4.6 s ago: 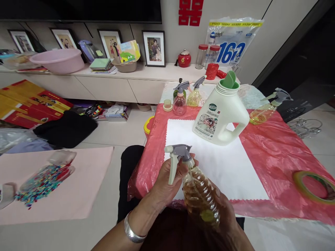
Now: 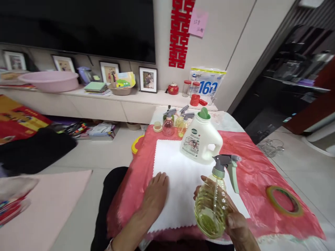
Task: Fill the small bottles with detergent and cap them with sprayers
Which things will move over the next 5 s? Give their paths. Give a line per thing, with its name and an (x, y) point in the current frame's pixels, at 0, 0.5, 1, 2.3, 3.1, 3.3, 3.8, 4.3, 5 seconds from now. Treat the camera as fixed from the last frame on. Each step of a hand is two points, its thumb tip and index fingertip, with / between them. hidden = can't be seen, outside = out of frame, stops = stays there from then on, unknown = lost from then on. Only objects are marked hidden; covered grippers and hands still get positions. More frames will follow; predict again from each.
yellow ribbed bottle: (211, 206) (184, 232) (188, 227) (226, 183) (225, 122) (224, 120) (223, 119) (224, 116) (221, 109)
grey and pale green sprayer head: (225, 164) (182, 186) (175, 185) (155, 158) (154, 171) stops
left hand: (160, 186)/(168, 180) (185, 201)/(194, 189) (194, 208)/(182, 187) (162, 164)/(161, 158) (161, 175)/(160, 170) stops

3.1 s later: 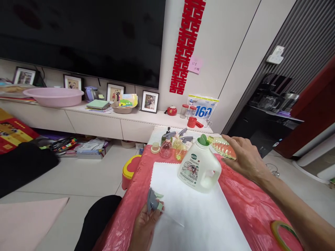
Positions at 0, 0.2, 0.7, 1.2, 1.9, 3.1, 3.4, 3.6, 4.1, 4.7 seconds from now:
yellow ribbed bottle: (223, 149) (222, 146) (221, 145) (221, 143) (219, 137) (214, 206) (204, 216) (197, 222) (191, 236) outside
grey and pale green sprayer head: (153, 202) (153, 202) (153, 201) (152, 202) (152, 202) (145, 193) (146, 194) (154, 200) (163, 207) (167, 205)
left hand: (159, 207)/(157, 199) (160, 208)/(158, 201) (159, 208)/(157, 200) (158, 209)/(157, 202) (157, 210)/(157, 201) (150, 196)/(148, 196) (152, 199)/(151, 198) (162, 207)/(160, 201) (172, 223)/(169, 207) (170, 228)/(171, 211)
right hand: (225, 153)/(223, 137) (226, 152)/(221, 135) (231, 150)/(220, 134) (234, 148)/(219, 133) (233, 136)/(214, 131) (222, 215)/(212, 193) (213, 226)/(203, 201) (205, 234)/(196, 205) (192, 247)/(191, 213) outside/(187, 227)

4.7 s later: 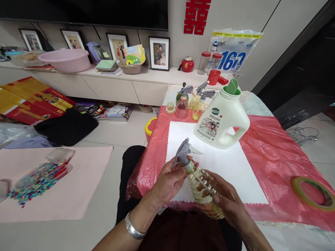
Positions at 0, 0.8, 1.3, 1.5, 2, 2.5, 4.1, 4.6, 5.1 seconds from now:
yellow ribbed bottle: (204, 192) (200, 192) (199, 192) (199, 191) (198, 189) (198, 188) (183, 115) (185, 116) (185, 113)
grey and pale green sprayer head: (183, 153) (183, 152) (183, 152) (184, 152) (184, 152) (185, 150) (183, 104) (190, 105) (190, 101)
white detergent jug with green spout: (222, 118) (222, 118) (222, 118) (222, 118) (222, 118) (222, 118) (220, 120) (225, 124) (236, 148)
left hand: (187, 170)/(187, 158) (186, 167)/(188, 157) (186, 167)/(187, 158) (186, 165)/(190, 158) (188, 164)/(190, 158) (186, 164)/(190, 156) (186, 110)/(181, 102) (193, 113)/(188, 106) (190, 118)/(184, 105)
right hand: (213, 196)/(202, 171) (211, 194)/(196, 175) (208, 193)/(194, 175) (208, 191)/(195, 173) (208, 191)/(194, 174) (208, 189)/(194, 172) (232, 129)/(236, 125) (239, 131)/(241, 129) (251, 156)/(252, 153)

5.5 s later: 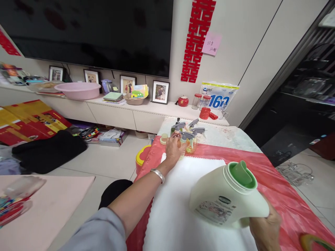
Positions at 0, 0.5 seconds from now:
yellow ribbed bottle: (181, 148) (178, 157)
grey and pale green sprayer head: (187, 137) (183, 143)
left hand: (185, 145)/(181, 140) (182, 152)/(180, 146)

